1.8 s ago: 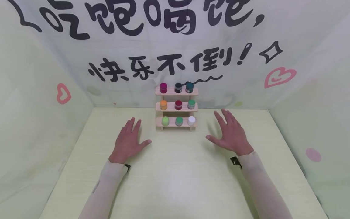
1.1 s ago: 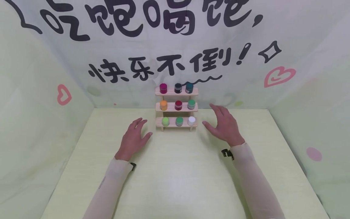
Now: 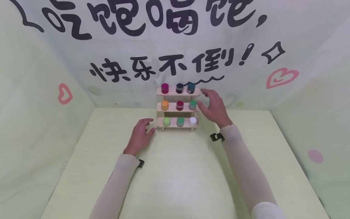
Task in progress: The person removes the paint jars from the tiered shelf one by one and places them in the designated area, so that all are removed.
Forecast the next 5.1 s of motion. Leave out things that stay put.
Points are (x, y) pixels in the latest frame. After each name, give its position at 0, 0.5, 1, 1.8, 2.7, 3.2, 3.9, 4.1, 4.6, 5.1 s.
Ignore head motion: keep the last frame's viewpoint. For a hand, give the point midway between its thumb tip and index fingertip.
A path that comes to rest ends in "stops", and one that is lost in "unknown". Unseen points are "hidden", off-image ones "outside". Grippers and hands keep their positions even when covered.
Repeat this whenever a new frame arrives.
dark teal paint jar: (191, 88) (191, 88) (191, 88) (191, 89) (193, 100) (190, 110) (182, 125) (179, 128) (170, 136) (165, 140)
left hand: (154, 124) (157, 123) (159, 122) stops
right hand: (200, 96) (197, 89) (192, 87) (192, 88) (193, 99) (191, 110) (183, 125) (179, 129) (170, 137) (165, 142)

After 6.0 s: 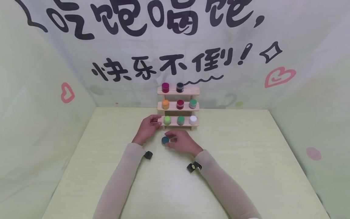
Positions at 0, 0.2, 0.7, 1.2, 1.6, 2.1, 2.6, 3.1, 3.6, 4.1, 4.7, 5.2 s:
black paint jar: (180, 87) (180, 87) (180, 87) (180, 87) (180, 87) (180, 87) (180, 87) (180, 88) (180, 88) (180, 89) (181, 94) (182, 103)
right hand: (166, 140) (167, 137) (169, 131) (173, 124) (176, 114) (180, 102) (185, 90) (181, 85) (180, 85) (180, 88) (181, 93) (182, 103)

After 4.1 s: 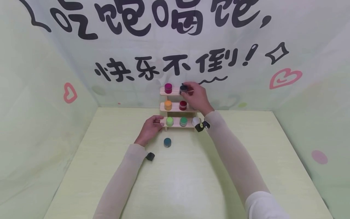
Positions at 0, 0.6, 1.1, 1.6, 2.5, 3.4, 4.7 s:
black paint jar: (184, 89) (185, 95) (185, 104) (184, 115) (184, 134) (180, 141) (180, 141)
right hand: (183, 88) (184, 93) (185, 104) (184, 114) (182, 134) (180, 142) (179, 143)

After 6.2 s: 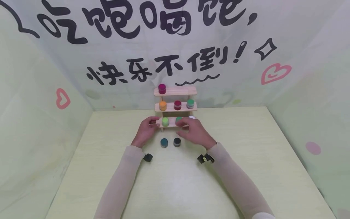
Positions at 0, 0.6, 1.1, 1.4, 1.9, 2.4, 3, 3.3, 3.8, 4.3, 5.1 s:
magenta paint jar: (162, 89) (162, 89) (162, 89) (162, 89) (162, 89) (162, 89) (164, 91) (166, 93) (173, 105) (177, 113) (185, 126)
right hand: (176, 129) (173, 117) (171, 102) (170, 94) (165, 87) (161, 87) (162, 90) (165, 93) (171, 106) (176, 113) (184, 126)

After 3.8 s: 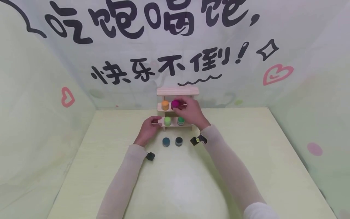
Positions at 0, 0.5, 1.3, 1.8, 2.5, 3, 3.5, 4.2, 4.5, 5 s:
magenta paint jar: (175, 105) (179, 112) (187, 125) (191, 132) (192, 140) stops
right hand: (174, 105) (178, 113) (186, 125) (190, 134) (192, 142) (192, 142) (193, 134) (195, 120) (195, 113) (197, 103)

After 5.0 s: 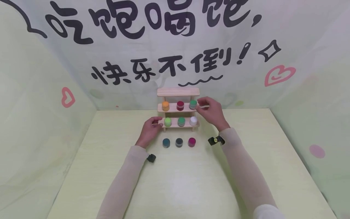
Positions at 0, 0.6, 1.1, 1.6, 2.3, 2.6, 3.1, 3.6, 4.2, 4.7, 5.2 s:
green paint jar: (193, 105) (193, 105) (193, 105) (194, 110) (192, 119) (189, 124) (183, 132) (179, 141) (170, 151) (167, 154) (166, 154)
right hand: (198, 104) (194, 102) (194, 104) (194, 108) (191, 118) (188, 123) (183, 132) (177, 142) (170, 153) (166, 155) (166, 154)

